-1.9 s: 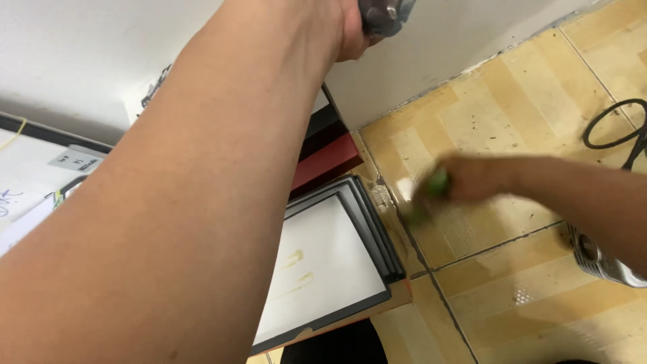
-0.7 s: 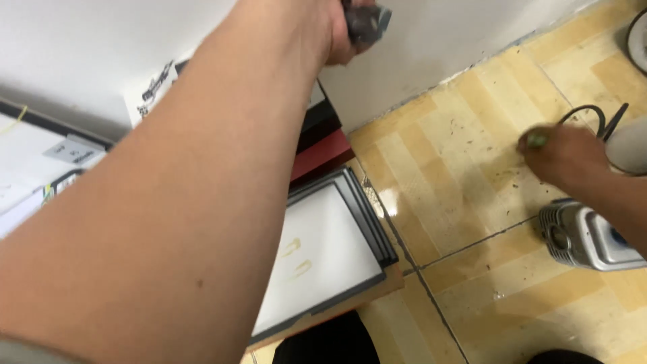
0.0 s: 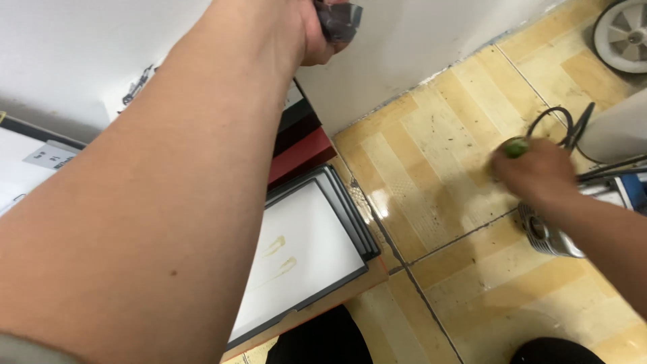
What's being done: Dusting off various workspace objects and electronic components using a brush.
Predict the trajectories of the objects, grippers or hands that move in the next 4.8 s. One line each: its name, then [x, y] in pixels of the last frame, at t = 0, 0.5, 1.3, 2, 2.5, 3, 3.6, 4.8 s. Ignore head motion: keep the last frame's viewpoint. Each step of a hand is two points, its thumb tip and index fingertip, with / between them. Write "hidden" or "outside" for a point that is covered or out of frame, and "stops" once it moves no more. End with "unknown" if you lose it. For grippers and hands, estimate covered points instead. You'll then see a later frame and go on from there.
green-handled paintbrush: [511, 152] [480, 142] [432, 217] [415, 173] [457, 261] [608, 90] outside outside
crumpled dark silver plastic film: [337, 17] [339, 22] [337, 25] [342, 24] [346, 23] [395, 182] [405, 254] [420, 325]
left hand: [308, 107]/[303, 121] [301, 112]/[298, 128] [291, 110]/[292, 127] unknown
right hand: [496, 155]/[501, 162] [472, 155]/[470, 151] [427, 203]/[421, 201] [415, 177]/[407, 176] [448, 262]/[444, 262] outside outside outside

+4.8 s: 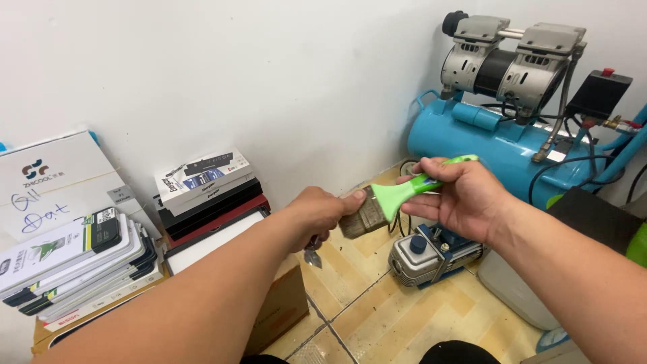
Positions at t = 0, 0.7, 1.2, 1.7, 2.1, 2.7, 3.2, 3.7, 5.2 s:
green-handled paintbrush: [404, 192] [418, 164] [410, 163] [433, 160] [434, 172] [417, 195] [411, 189] [413, 196] [423, 184]
crumpled dark silver plastic film: [312, 252] [298, 238] [319, 241] [311, 235] [301, 194] [331, 209] [342, 231] [341, 220] [347, 200]
left hand: [354, 200]/[335, 221] [333, 184]/[320, 199] [358, 178]/[338, 197] [348, 178]/[338, 194] [303, 140]/[348, 163] [356, 158]/[349, 176] [366, 177]/[372, 169] [378, 167]/[370, 166] [344, 164]/[358, 184]
right hand: [433, 159]/[422, 168] [444, 131]/[433, 141] [445, 130]/[433, 142] [464, 132]/[451, 142] [438, 131]/[425, 140] [375, 159]/[370, 168] [368, 160]/[363, 155] [374, 161]/[370, 167] [417, 185]/[422, 187]

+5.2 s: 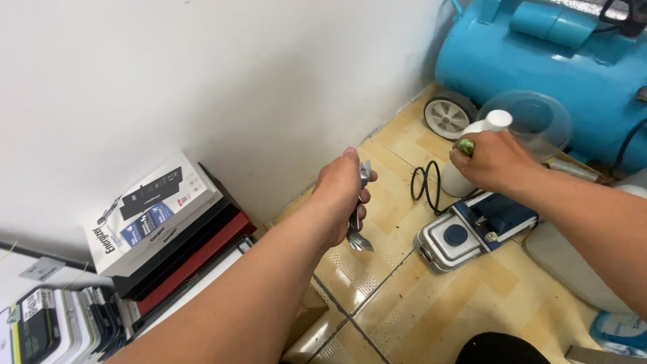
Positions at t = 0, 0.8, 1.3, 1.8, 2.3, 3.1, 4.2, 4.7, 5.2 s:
green-handled paintbrush: [464, 150] [577, 107] [551, 107] [442, 159] [410, 200] hidden hidden hidden hidden
crumpled dark silver plastic film: [359, 207] [357, 206] [350, 207] [350, 214] [353, 227] hidden hidden hidden hidden
left hand: [349, 153]/[373, 181] [347, 155]/[371, 180] [338, 155]/[364, 180] [337, 159]/[364, 184] [331, 156]/[365, 188] unknown
right hand: [456, 153]/[461, 153] [579, 103]/[572, 104] [567, 101]/[560, 107] [445, 143]/[436, 149] [405, 186]/[395, 189] unknown

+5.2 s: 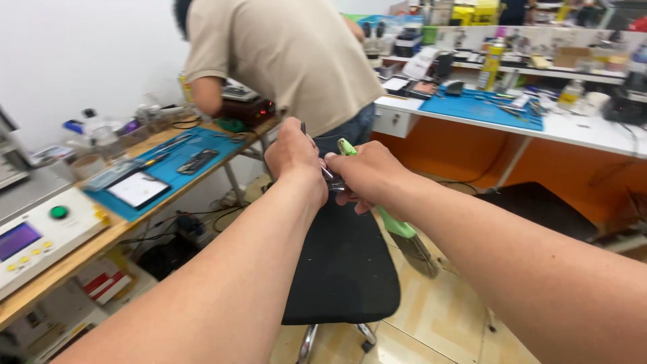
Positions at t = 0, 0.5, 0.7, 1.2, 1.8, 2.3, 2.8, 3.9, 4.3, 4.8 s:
green-handled paintbrush: [389, 215] [557, 219] [584, 192] [566, 129] [550, 94] [508, 131] [442, 133] [442, 112] [469, 98] [486, 86]
crumpled dark silver plastic film: [330, 178] [511, 175] [524, 141] [549, 72] [543, 47] [490, 112] [391, 142] hidden hidden hidden
left hand: [298, 124]/[308, 139] [483, 122]/[480, 116] [536, 109]/[526, 95] [547, 70]/[540, 61] [553, 47]/[543, 41] [486, 95]/[478, 106] [383, 139]/[390, 143] [410, 119]/[412, 126] [455, 93]/[460, 101] [443, 102]/[437, 117]
right hand: [328, 156]/[336, 178] [522, 144]/[518, 166] [556, 112]/[555, 142] [546, 75]/[547, 90] [532, 49]/[526, 60] [485, 106]/[489, 111] [414, 119]/[413, 125] [419, 97]/[419, 108] [461, 69]/[455, 88] [493, 59]/[474, 76]

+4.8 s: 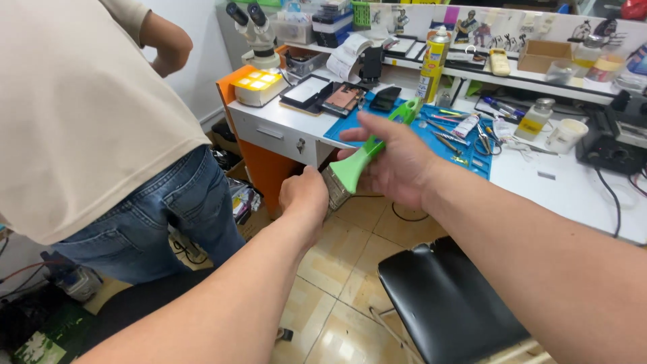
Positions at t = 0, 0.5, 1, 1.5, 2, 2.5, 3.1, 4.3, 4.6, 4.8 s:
green-handled paintbrush: [364, 158] [427, 199] [614, 251] [604, 302] [493, 307] outside outside outside outside outside
left hand: [311, 167]/[313, 183] [331, 208]/[327, 231] [488, 234]/[495, 255] [479, 285]/[478, 310] [367, 305]/[404, 320] outside outside outside outside outside
right hand: [373, 111]/[347, 136] [391, 193]/[384, 200] [560, 239]/[545, 241] [571, 304]/[546, 289] [454, 326]/[435, 306] outside outside outside outside outside

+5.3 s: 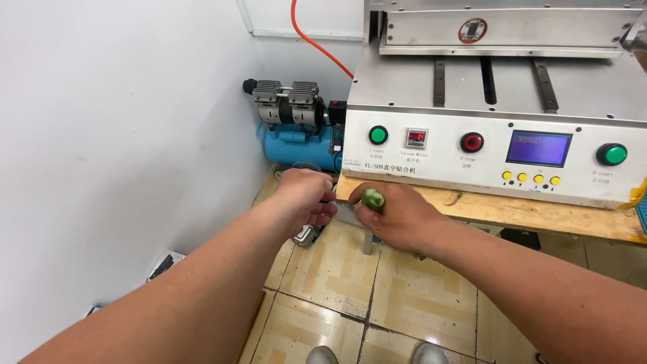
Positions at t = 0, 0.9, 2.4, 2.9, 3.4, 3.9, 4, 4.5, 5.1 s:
green-handled paintbrush: [372, 199] [541, 44] [398, 46] [373, 43] [367, 81] [325, 169] [309, 196] [246, 157] [292, 187]
left hand: [330, 181]/[333, 183] [311, 141]/[317, 143] [267, 150]/[272, 151] [275, 141]/[280, 143] [250, 147]/[257, 152] [235, 178]/[243, 181] [237, 190]/[245, 192] [247, 208]/[239, 175] [249, 200]/[235, 192]
right hand: [365, 212]/[364, 200] [534, 31]/[535, 36] [387, 44]/[387, 44] [365, 48]/[365, 45] [353, 85]/[357, 86] [308, 184]/[318, 181] [293, 191]/[303, 191] [236, 139]/[240, 156] [281, 188]/[279, 189]

